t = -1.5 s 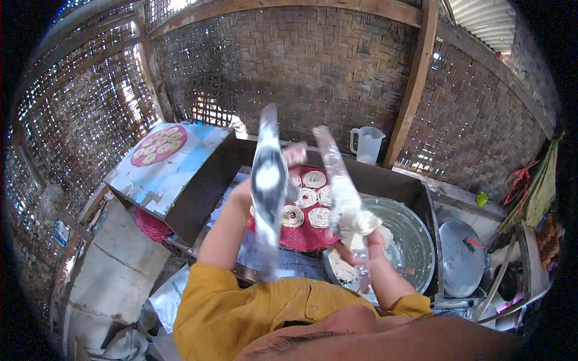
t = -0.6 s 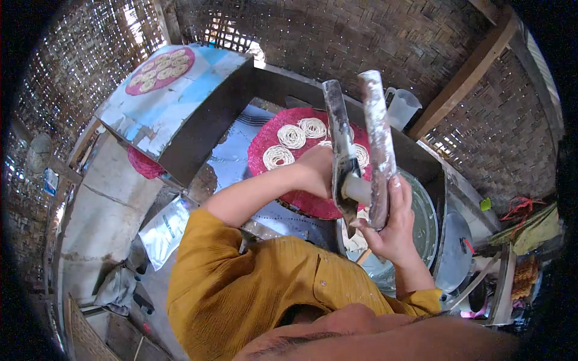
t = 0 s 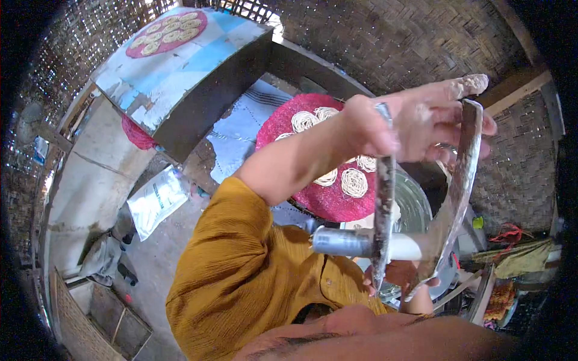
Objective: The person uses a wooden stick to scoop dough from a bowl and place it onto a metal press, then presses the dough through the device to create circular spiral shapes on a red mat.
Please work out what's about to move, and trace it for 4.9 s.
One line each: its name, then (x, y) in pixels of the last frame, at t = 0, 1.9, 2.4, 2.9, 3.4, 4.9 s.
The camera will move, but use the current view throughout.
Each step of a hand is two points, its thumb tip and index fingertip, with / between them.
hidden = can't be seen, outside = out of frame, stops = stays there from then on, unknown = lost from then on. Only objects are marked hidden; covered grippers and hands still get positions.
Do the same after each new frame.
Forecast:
metal press barrel with handles: (379, 242) (360, 199) (372, 195) (349, 174) (226, 192) hidden
press plunger with handles: (433, 239) (392, 220) (399, 214) (384, 201) (249, 188) hidden
round red mat: (321, 158) (321, 158) (321, 158) (321, 158) (321, 158) (256, 76)
left hand: (395, 140)/(475, 81) (367, 127)/(385, 155) (358, 192)/(352, 194) (326, 193)/(343, 158) (227, 196)/(222, 193) (185, 46)/(186, 47)
right hand: (413, 266)/(379, 239) (398, 284)/(390, 257) (398, 270)/(393, 240) (381, 263)/(368, 231) (390, 193)/(391, 185) (308, 112)/(313, 99)

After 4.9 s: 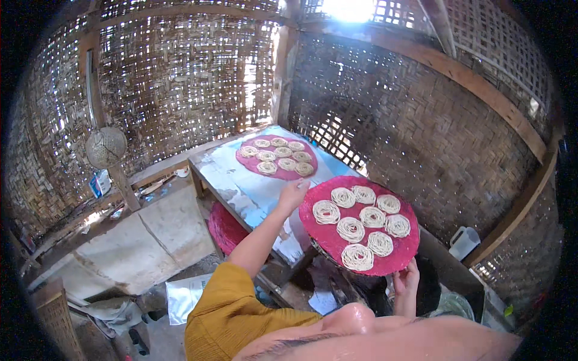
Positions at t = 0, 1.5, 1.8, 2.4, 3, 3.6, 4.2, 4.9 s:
round red mat: (361, 226) (361, 221) (348, 198) (321, 179) (317, 176) stops
pale pink mat with dough spirals: (276, 157) (278, 151) (271, 145) stops
round woven bamboo tray: (327, 255) (327, 220) (315, 203) (380, 195) (428, 279) (413, 283) stops
left hand: (307, 184)/(302, 182) (290, 154)/(287, 150) (300, 165)/(301, 169) (278, 153)/(276, 144) (218, 159)/(214, 158) (234, 232)/(230, 233) (260, 249)/(258, 243) (234, 234)/(237, 229)
right hand: (407, 259)/(408, 250) (401, 245)/(406, 235) (385, 227)/(390, 219) (397, 228)/(403, 228) (439, 327)/(440, 323) (407, 324)/(408, 321) (431, 330)/(434, 327) (427, 323)/(434, 319)

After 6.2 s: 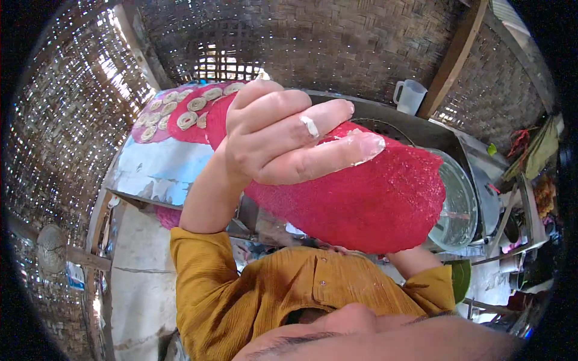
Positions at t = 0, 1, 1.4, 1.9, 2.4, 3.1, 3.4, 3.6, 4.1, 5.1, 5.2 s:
metal press barrel with handles: (322, 216) (322, 216) (321, 216) (302, 222) (314, 221) (429, 184) (406, 174) (406, 180) (424, 178) (407, 179) (406, 178)
press plunger with handles: (331, 203) (331, 203) (328, 203) (310, 213) (308, 202) (442, 162) (417, 158) (415, 166) (429, 166) (420, 175) (420, 175)
round red mat: (348, 194) (371, 167) (369, 169) (361, 168) (371, 168) stops
left hand: (341, 140)/(353, 138) (319, 166)/(329, 159) (324, 232)/(307, 226) (302, 237)/(295, 224) (323, 197)/(317, 190) (405, 123)/(404, 88) (346, 102)/(371, 105) (345, 110)/(366, 116) (358, 102)/(380, 116) (404, 156)/(404, 160) (404, 168)/(401, 169)
right hand: (331, 192)/(319, 182) (424, 171)/(431, 161) (424, 167)/(430, 160) (421, 161)/(427, 153) (400, 223)/(382, 202) (470, 178)/(437, 189) (440, 169)/(424, 181) (441, 177)/(430, 197) (456, 187)/(444, 193) (456, 196)/(443, 193) (455, 196)/(442, 192)

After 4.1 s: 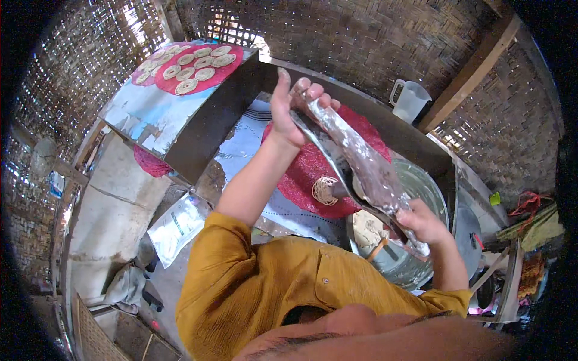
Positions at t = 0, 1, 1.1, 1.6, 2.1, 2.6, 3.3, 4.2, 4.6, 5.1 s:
metal press barrel with handles: (348, 183) (347, 179) (348, 177) (372, 157) (309, 151) (293, 143) (291, 148) (341, 136) (358, 129) (425, 185)
press plunger with handles: (372, 173) (375, 183) (375, 182) (392, 161) (329, 142) (314, 132) (320, 147) (356, 135) (372, 131) (432, 226)
left hand: (280, 70)/(300, 88) (356, 155)/(362, 162) (356, 170)/(358, 171) (339, 159)/(340, 145) (246, 66)/(278, 55) (241, 65)/(240, 73) (227, 75)/(245, 56) (309, 145)/(309, 146) (338, 143)/(342, 118) (401, 192)/(399, 182)
right hand: (400, 214)/(387, 217) (399, 228)/(389, 217) (398, 226)/(389, 215) (408, 202)/(394, 194) (360, 164)/(351, 185) (356, 165)/(352, 173) (359, 183)/(348, 170) (373, 173)/(366, 166) (386, 171)/(371, 172) (425, 209)/(444, 185)

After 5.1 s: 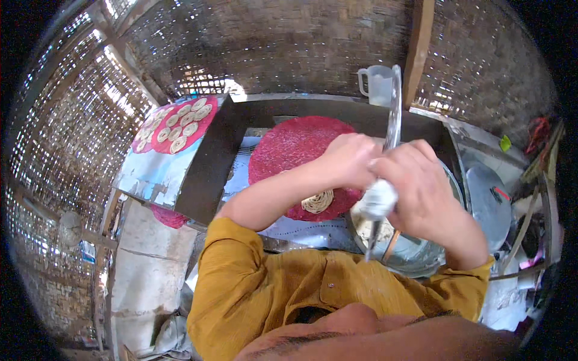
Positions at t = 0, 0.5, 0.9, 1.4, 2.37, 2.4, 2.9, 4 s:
metal press barrel with handles: (388, 158) (333, 164) (318, 141) (240, 138) (177, 175) (177, 176) (229, 173) (332, 164)
press plunger with handles: (381, 194) (462, 179) (420, 156) (342, 160) (273, 198) (275, 200) (297, 212) (308, 217)
dough spatula with wooden handle: (418, 228) (418, 228) hidden hidden (387, 218) (387, 220) (398, 217) (407, 165)
left hand: (378, 175)/(374, 166) (342, 172)/(355, 148) (340, 143)/(338, 104) (239, 144)/(258, 113) (172, 202)/(195, 158) (172, 201)/(197, 158) (258, 180)/(259, 165) (345, 178)/(343, 159)
right hand: (386, 181)/(384, 150) (510, 188)/(528, 178) (458, 180)/(464, 176) (414, 235)/(416, 233) (392, 221)/(393, 219) (391, 222)/(393, 220) (420, 229)/(417, 225) (457, 190)/(460, 177)

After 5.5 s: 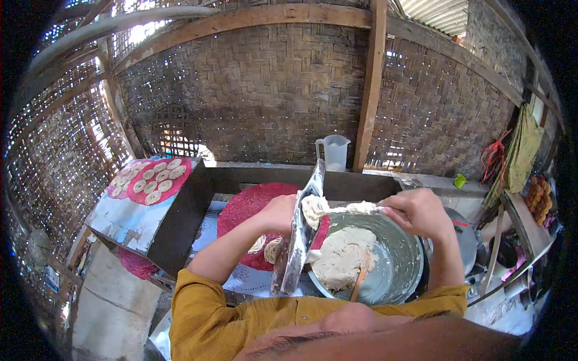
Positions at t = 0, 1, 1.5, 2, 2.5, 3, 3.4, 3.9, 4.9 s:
metal press barrel with handles: (307, 215) (306, 191) (313, 191) (287, 173) (254, 182) (265, 231) (275, 229) (249, 220) (235, 201)
press plunger with handles: (283, 257) (314, 253) (320, 251) (317, 237) (320, 243) (329, 220) (292, 222) (271, 209) (249, 185)
dough spatula with wooden handle: (359, 208) (335, 205) (347, 214) (375, 210) hidden hidden hidden hidden hidden
left hand: (311, 222)/(308, 210) (321, 193)/(324, 185) (326, 197)/(329, 190) (304, 182)/(307, 174) (277, 194)/(287, 166) (277, 249)/(281, 221) (282, 248)/(282, 231) (259, 236)/(262, 210) (193, 156)/(206, 150)
right hand: (385, 212)/(389, 208) (359, 227)/(361, 223) (368, 226)/(374, 221) (392, 238)/(395, 233) (361, 237)/(306, 251) (333, 232)/(337, 186) (294, 276)/(297, 220) (285, 258)/(280, 235) (276, 193)/(268, 210)

